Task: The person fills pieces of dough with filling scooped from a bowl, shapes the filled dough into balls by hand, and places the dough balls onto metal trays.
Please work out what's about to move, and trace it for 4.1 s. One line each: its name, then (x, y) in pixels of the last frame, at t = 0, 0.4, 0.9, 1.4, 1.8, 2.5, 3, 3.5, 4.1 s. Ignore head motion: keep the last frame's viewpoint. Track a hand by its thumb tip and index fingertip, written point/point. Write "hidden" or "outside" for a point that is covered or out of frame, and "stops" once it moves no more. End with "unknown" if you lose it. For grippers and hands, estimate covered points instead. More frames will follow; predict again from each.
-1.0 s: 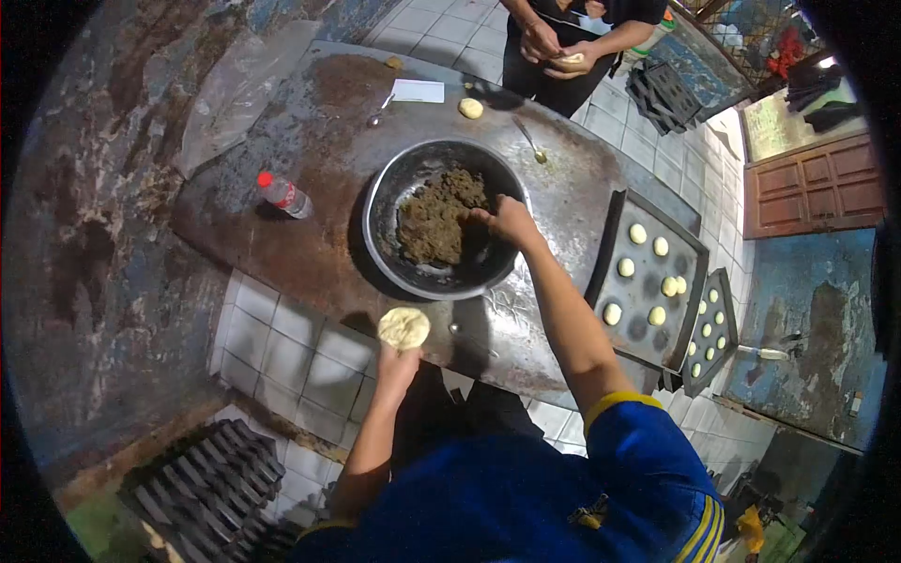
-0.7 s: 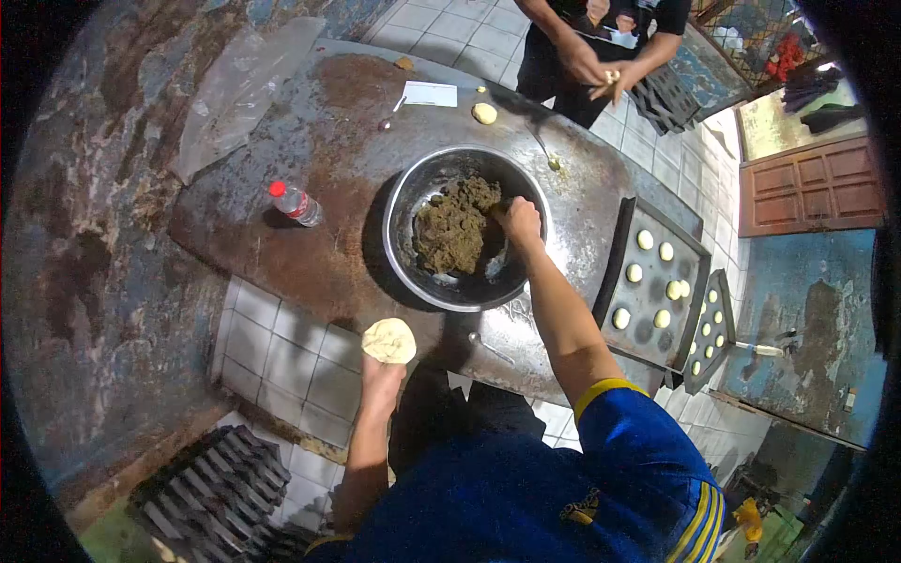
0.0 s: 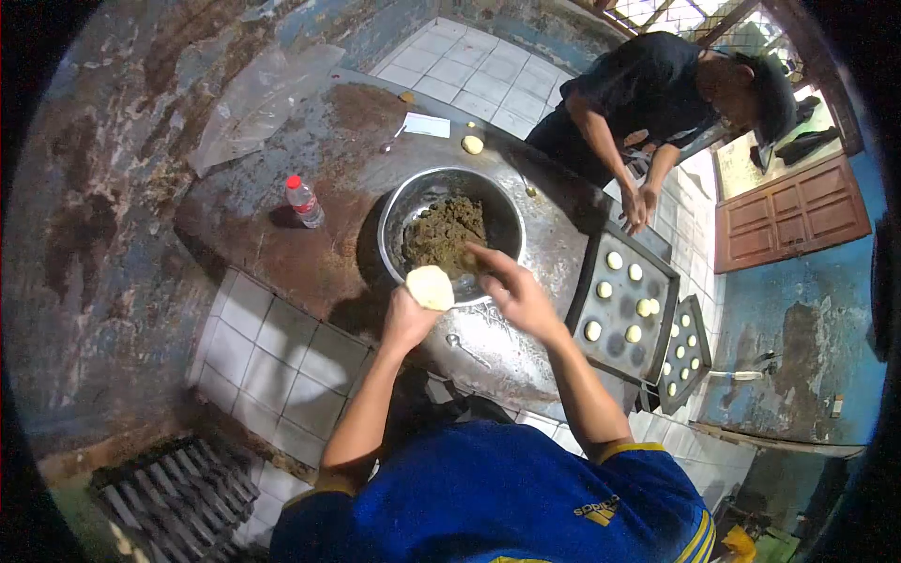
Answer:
pale dough piece: (429, 289) (541, 369) (624, 493) (649, 517) (654, 513) (631, 459) (681, 370) (637, 341) (627, 345)
scoop of brown filling: (469, 259) (548, 366) hidden hidden hidden hidden hidden hidden hidden
left hand: (448, 299)/(439, 284) (558, 392)/(559, 356) (627, 505)/(630, 479) (647, 511)/(649, 497) (669, 520)/(673, 503) (656, 469)/(667, 428) (678, 379)/(681, 354) (545, 379)/(539, 346) (435, 507)/(408, 497)
right hand: (486, 286)/(472, 249) (564, 437)/(591, 370) (634, 504)/(633, 486) (644, 538)/(659, 514) (658, 516)/(656, 498) (621, 473)/(623, 459) (686, 377)/(687, 361) (635, 343)/(641, 332) (634, 337)/(626, 335)

